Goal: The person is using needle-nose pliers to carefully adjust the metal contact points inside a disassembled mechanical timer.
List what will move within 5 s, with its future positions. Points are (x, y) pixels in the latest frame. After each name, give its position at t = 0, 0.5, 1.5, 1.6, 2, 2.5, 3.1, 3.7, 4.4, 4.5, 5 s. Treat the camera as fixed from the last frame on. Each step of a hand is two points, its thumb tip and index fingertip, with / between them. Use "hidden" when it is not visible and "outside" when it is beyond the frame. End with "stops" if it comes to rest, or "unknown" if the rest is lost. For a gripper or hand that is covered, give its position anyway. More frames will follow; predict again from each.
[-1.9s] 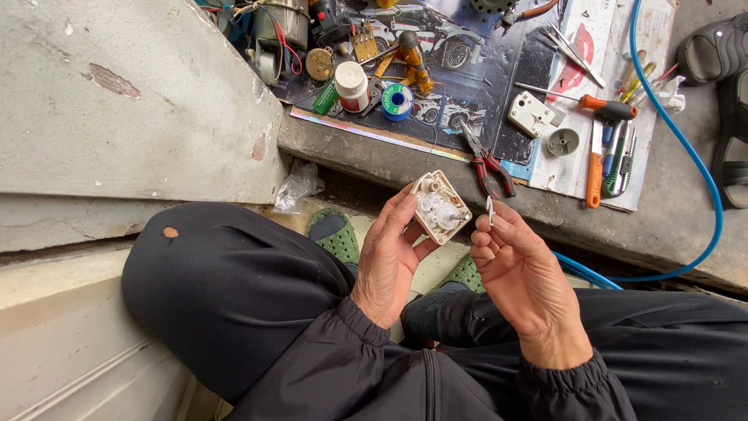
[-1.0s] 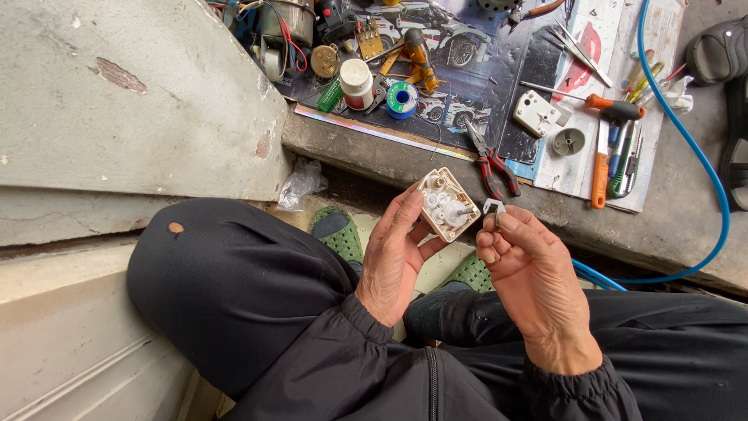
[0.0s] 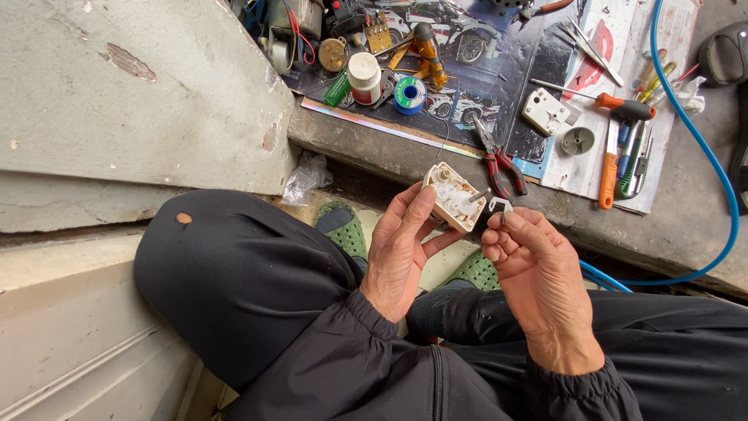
open cream timer housing with gears: (453, 199) (451, 198) (451, 195) (452, 195) (452, 197) (454, 198) (453, 199) (457, 201) (458, 210) (458, 212) (466, 215)
small white plastic hooked lever: (500, 205) (495, 207) (491, 209) (489, 209) (494, 209) (491, 208) (507, 215) (504, 221) stops
left hand: (430, 193)/(433, 185) (430, 193)/(433, 187) (422, 201)/(431, 188) (422, 203)/(432, 188) (424, 202)/(434, 188) (425, 203)/(435, 187) (425, 203)/(433, 189) (425, 207)/(433, 188) (421, 213)/(437, 189) (421, 215)/(438, 189) (432, 221)/(444, 190)
right hand: (514, 218)/(509, 213) (510, 219)/(509, 216) (502, 227)/(502, 215) (501, 227)/(501, 215) (497, 232)/(506, 210) (480, 237)/(510, 195) (504, 228)/(514, 204) (524, 221)/(512, 213) (514, 229)/(509, 214) (518, 228)/(514, 213) (510, 232)/(509, 216)

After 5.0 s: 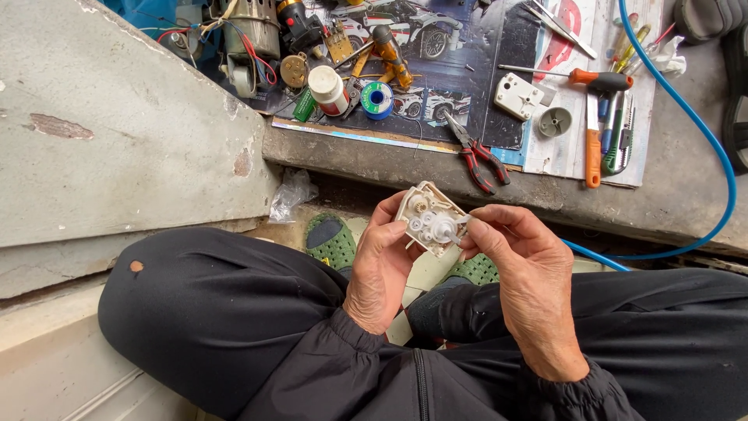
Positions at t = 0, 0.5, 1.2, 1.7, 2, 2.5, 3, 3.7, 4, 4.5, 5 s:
small white plastic hooked lever: (464, 220) (462, 224) (458, 226) (456, 229) (457, 231) hidden hidden hidden hidden (459, 235) (459, 231)
left hand: (397, 230)/(410, 196) (404, 230)/(418, 194) (418, 237)/(423, 206) (423, 241)/(414, 201) (437, 253)/(409, 203) (449, 254)/(415, 204) (446, 258)/(417, 201) (443, 259)/(417, 207) (444, 262)/(420, 208) (431, 249)/(417, 201) (427, 244)/(422, 199)
right hand: (476, 231)/(475, 215) (472, 233)/(474, 216) (469, 230)/(469, 222) (466, 230)/(468, 226) (466, 232)/(468, 222) (475, 237)/(477, 223) (472, 236)/(476, 223) (472, 240)/(477, 227) (471, 239)/(477, 227) (463, 240)/(470, 228) (466, 243)/(474, 234)

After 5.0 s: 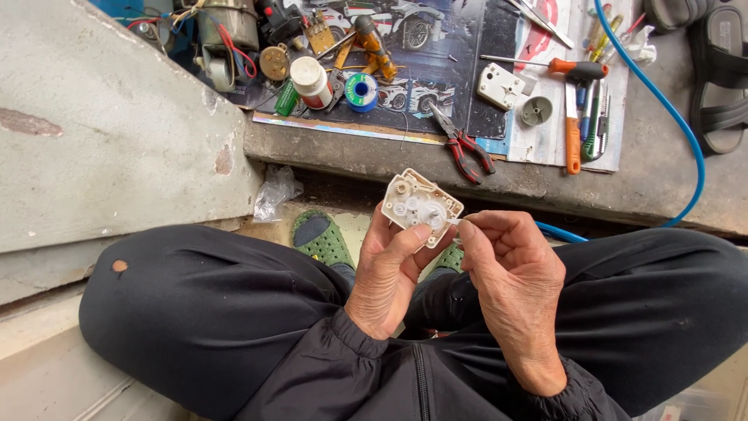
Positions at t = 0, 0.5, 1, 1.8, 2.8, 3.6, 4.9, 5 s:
open cream timer housing with gears: (421, 208) (425, 208) (424, 209) (423, 209) (411, 216) (410, 214) (436, 200) (444, 202)
small white plastic hooked lever: (455, 222) (458, 220) (447, 228) (447, 228) (436, 231) hidden (404, 236) (408, 235)
left hand: (422, 236)/(415, 189) (426, 238)/(418, 194) (427, 240)/(411, 192) (419, 235)/(406, 194) (407, 236)/(403, 199) (393, 226)/(397, 194) (409, 205)/(428, 183) (414, 200)/(435, 183)
right hand: (462, 234)/(470, 224) (458, 230)/(467, 213) (454, 230)/(456, 224) (455, 229)/(457, 230) (445, 238)/(438, 225) (439, 236)/(443, 242) (497, 212)/(488, 186) (511, 192)/(487, 177)

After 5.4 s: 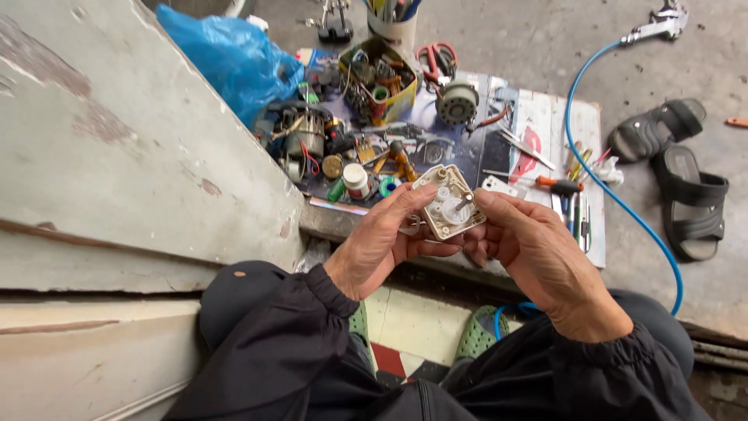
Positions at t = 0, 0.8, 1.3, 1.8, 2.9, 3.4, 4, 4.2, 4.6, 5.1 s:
open cream timer housing with gears: (449, 202) (468, 122) (456, 106) (455, 112) (451, 124) (447, 122) (448, 128) stops
small white plastic hooked lever: (413, 222) hidden hidden (398, 142) (418, 122) (417, 122) (412, 121) (412, 122) (409, 116) (417, 113)
left hand: (427, 193)/(449, 188) (403, 168)/(401, 178) (403, 140)/(406, 142) (402, 128)/(415, 123) (413, 111)/(414, 107) (406, 112)/(405, 114) (404, 108)/(412, 102) (403, 109)/(410, 103) (403, 103)/(411, 96) (408, 106)/(413, 97)
right hand: (488, 196)/(469, 209) (495, 116)/(479, 126) (480, 102)/(464, 109) (479, 105)/(463, 114) (476, 118)/(461, 127) (474, 117)/(457, 124) (474, 122)/(457, 130) stops

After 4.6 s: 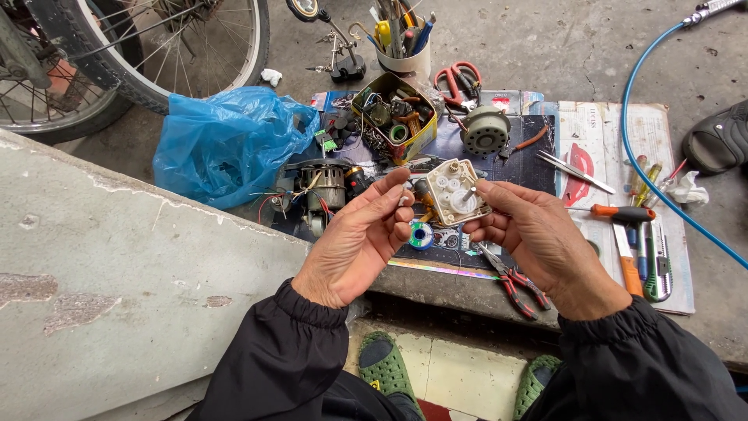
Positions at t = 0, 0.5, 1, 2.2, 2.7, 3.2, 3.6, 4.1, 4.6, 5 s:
open cream timer housing with gears: (458, 193) (455, 193) (448, 191) (443, 198) (440, 198) (440, 200) (442, 198) (446, 201) (463, 217) (463, 221)
small white plastic hooked lever: (406, 196) (414, 194) (431, 195) (428, 191) (422, 192) hidden hidden hidden hidden hidden
left hand: (395, 188)/(407, 170) (400, 192)/(408, 172) (425, 201)/(422, 191) (424, 195)/(420, 184) (420, 199)/(411, 173) (424, 200)/(417, 169) (426, 197)/(419, 165) (403, 208)/(419, 191) (430, 236)/(444, 204) (430, 234)/(447, 204)
right hand: (485, 186)/(470, 190) (482, 185)/(467, 191) (474, 184)/(462, 188) (466, 192)/(455, 192) (466, 189)/(455, 191) (463, 193)/(453, 192) (466, 191)/(456, 190) (479, 200)/(459, 197) (498, 220)/(478, 211) (496, 226)/(479, 215)

